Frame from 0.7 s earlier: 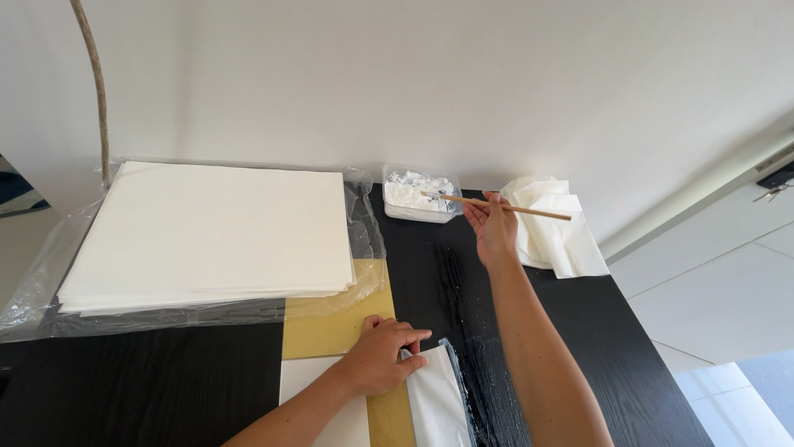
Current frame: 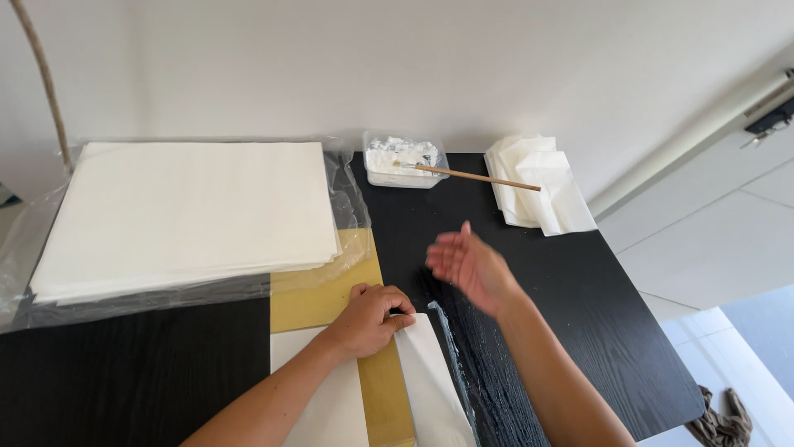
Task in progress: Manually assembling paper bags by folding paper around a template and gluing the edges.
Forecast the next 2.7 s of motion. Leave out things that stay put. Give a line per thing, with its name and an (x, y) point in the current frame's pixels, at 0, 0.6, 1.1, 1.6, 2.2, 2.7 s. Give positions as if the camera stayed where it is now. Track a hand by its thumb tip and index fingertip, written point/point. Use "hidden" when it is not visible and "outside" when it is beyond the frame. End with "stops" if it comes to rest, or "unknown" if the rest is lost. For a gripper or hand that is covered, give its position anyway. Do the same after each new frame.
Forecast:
folded white paper sheet: (428, 385) (430, 407) (435, 414) (429, 422) (420, 420) (403, 429)
left hand: (414, 319)/(412, 324) (411, 315)/(411, 320) (409, 309)/(406, 314) (413, 312)/(417, 289) outside/(328, 365) outside/(330, 362)
right hand: (467, 225)/(439, 241) (472, 371)/(439, 383) (425, 403)/(440, 368) (506, 410)/(440, 371) (502, 391)/(428, 356) (500, 395)/(428, 357)

